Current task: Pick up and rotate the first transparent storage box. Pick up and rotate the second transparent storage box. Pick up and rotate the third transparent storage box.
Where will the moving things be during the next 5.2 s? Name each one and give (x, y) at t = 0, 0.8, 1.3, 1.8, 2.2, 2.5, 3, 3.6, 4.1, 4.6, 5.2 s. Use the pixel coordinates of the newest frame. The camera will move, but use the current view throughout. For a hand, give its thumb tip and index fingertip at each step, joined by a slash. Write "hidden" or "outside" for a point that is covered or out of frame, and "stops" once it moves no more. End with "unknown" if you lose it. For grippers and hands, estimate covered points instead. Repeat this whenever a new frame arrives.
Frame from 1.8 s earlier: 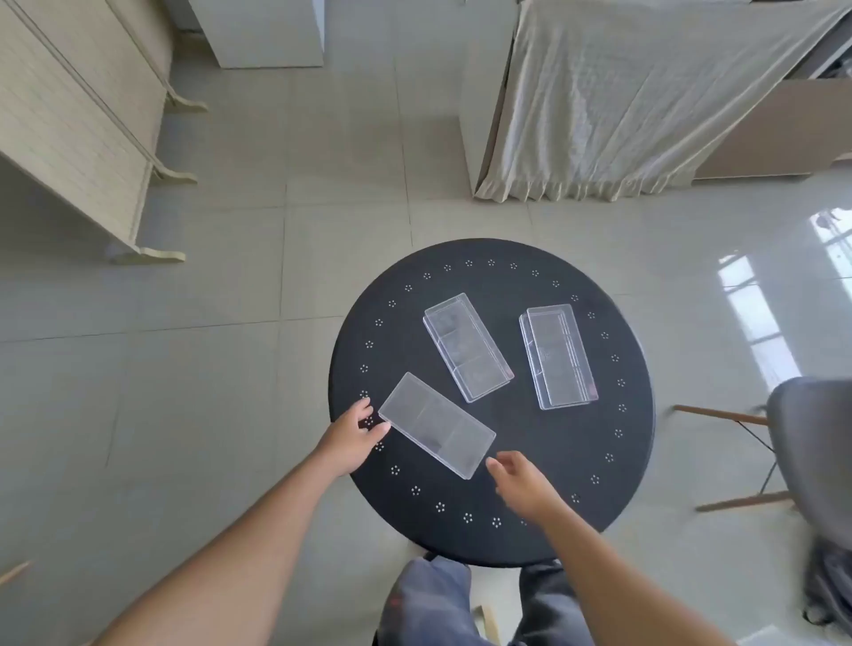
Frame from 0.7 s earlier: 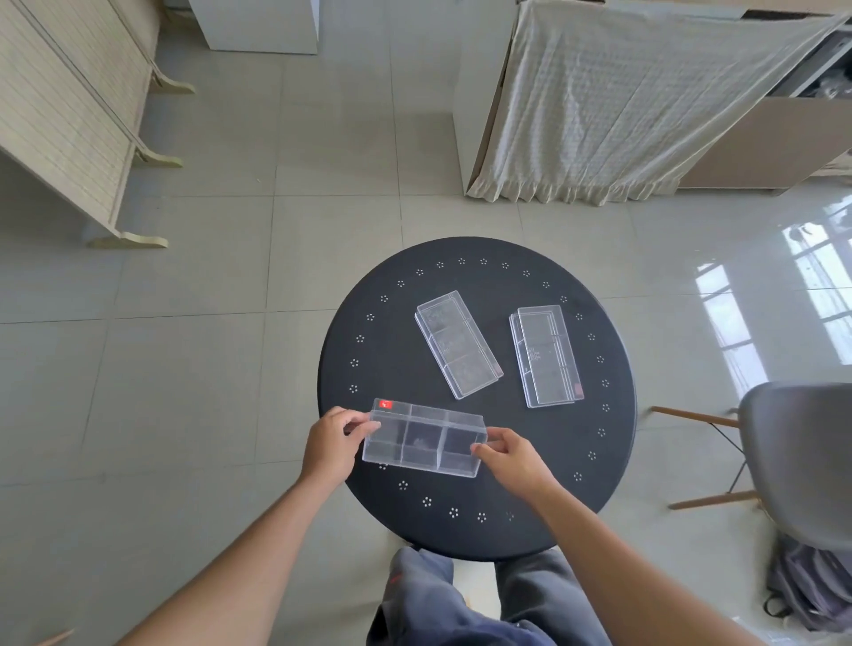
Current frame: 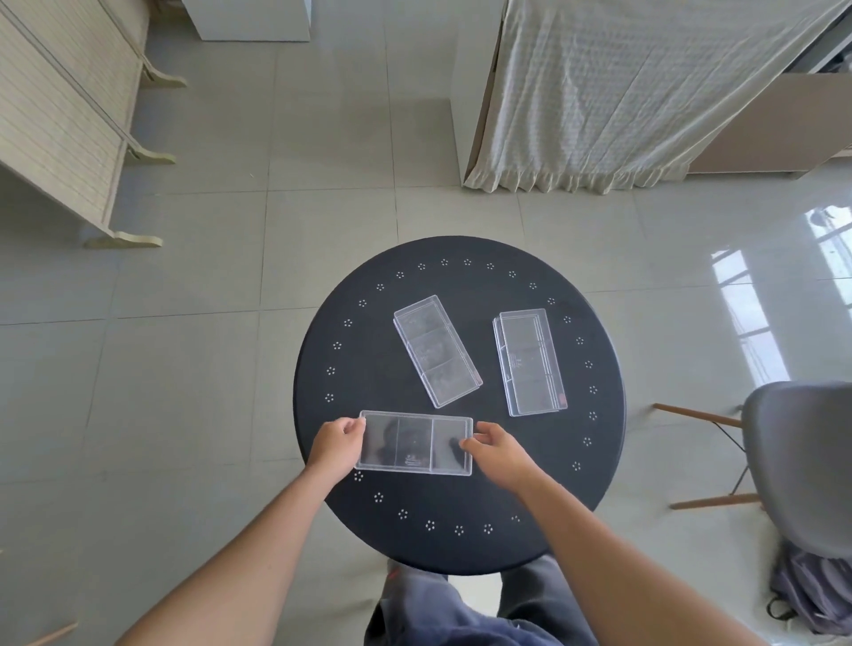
transparent storage box with dividers: (438, 352) (440, 349) (439, 349) (427, 359) (425, 368) stops
transparent storage box with dividers: (530, 362) (530, 362) (530, 362) (530, 362) (530, 362) (530, 362) (546, 364) (553, 362) (561, 350) (566, 376) (574, 374)
left hand: (359, 418)/(359, 443) (399, 330)/(387, 316) (402, 356)/(385, 345) (389, 339)/(379, 331) (388, 354)/(371, 337) (385, 359)/(370, 342) (454, 349)/(459, 329) (535, 373)/(515, 350) (563, 377)/(534, 359) (536, 375)/(536, 389) (509, 374)/(510, 365)
right hand: (463, 441)/(477, 427) (472, 391)/(472, 366) (471, 394)/(479, 374) (487, 373)/(483, 358) (469, 378)/(476, 348) (475, 378)/(490, 354) (547, 416)/(554, 401) (596, 408)/(604, 390) (622, 363)/(624, 351) (617, 361)/(600, 355) (583, 399)/(565, 368)

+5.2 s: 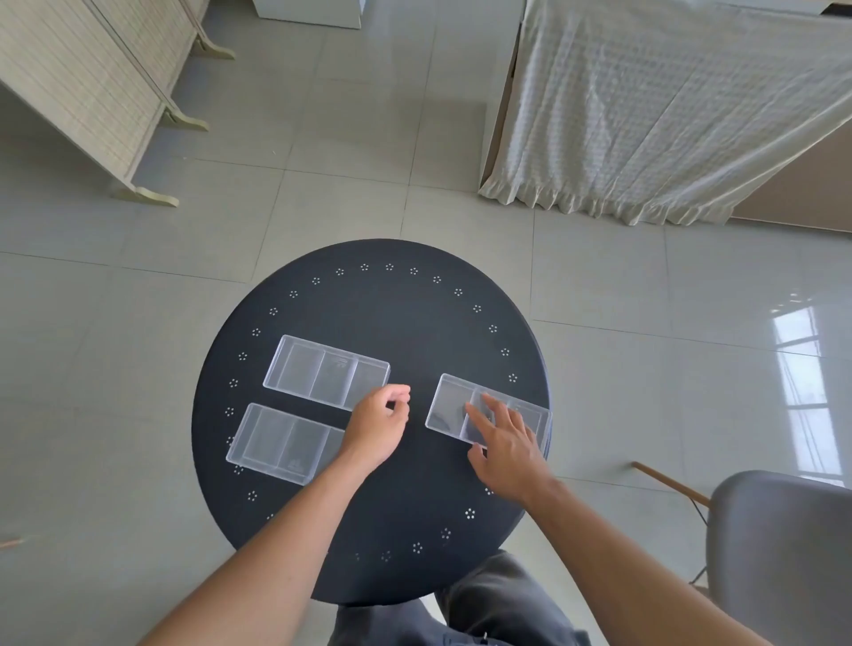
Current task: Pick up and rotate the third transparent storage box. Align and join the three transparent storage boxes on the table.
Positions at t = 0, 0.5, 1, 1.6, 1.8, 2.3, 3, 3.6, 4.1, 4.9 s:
transparent storage box with dividers: (286, 444) (286, 444) (286, 444) (286, 444) (286, 444) (286, 444) (286, 444) (286, 444) (286, 444) (294, 424)
transparent storage box with dividers: (326, 373) (329, 376) (316, 338) (319, 292) (312, 288) (305, 289) stops
transparent storage box with dividers: (487, 414) (461, 403) (461, 403) (461, 403) (461, 403) (455, 403) (365, 366) (310, 354) (298, 351) (293, 354)
left hand: (400, 400)/(410, 390) (293, 413)/(301, 377) (286, 375)/(290, 342) (299, 322)/(299, 294) (306, 318)/(306, 294) (387, 421)/(403, 388) (303, 378)/(315, 350) (259, 371)/(265, 344) (241, 395)/(252, 359) (244, 440)/(261, 405)
right hand: (475, 445)/(471, 406) (387, 427)/(388, 392) (328, 385)/(354, 352) (337, 333)/(359, 301) (366, 340)/(388, 310) (465, 430)/(492, 407) (377, 399)/(396, 367) (326, 390)/(343, 359) (320, 408)/(341, 374) (304, 464)/(319, 422)

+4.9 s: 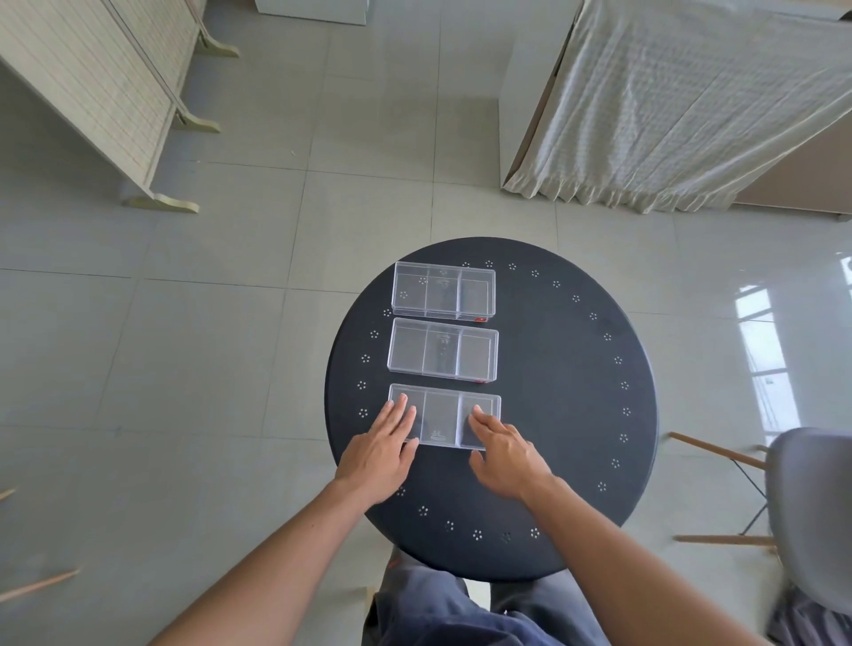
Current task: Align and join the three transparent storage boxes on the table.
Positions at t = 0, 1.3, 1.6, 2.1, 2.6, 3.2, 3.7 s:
transparent storage box with dividers: (443, 417) (440, 386) stops
left hand: (414, 435)/(413, 401) (375, 314)/(378, 319) (389, 285)/(388, 298) (394, 279)/(394, 295) (373, 311)/(380, 327) (380, 311)/(387, 332) (381, 316)/(383, 328)
right hand: (476, 453)/(472, 413) (489, 338)/(499, 339) (487, 301)/(500, 313) (484, 297)/(495, 308) (494, 323)/(502, 339) (486, 323)/(492, 337) (496, 337)/(502, 353)

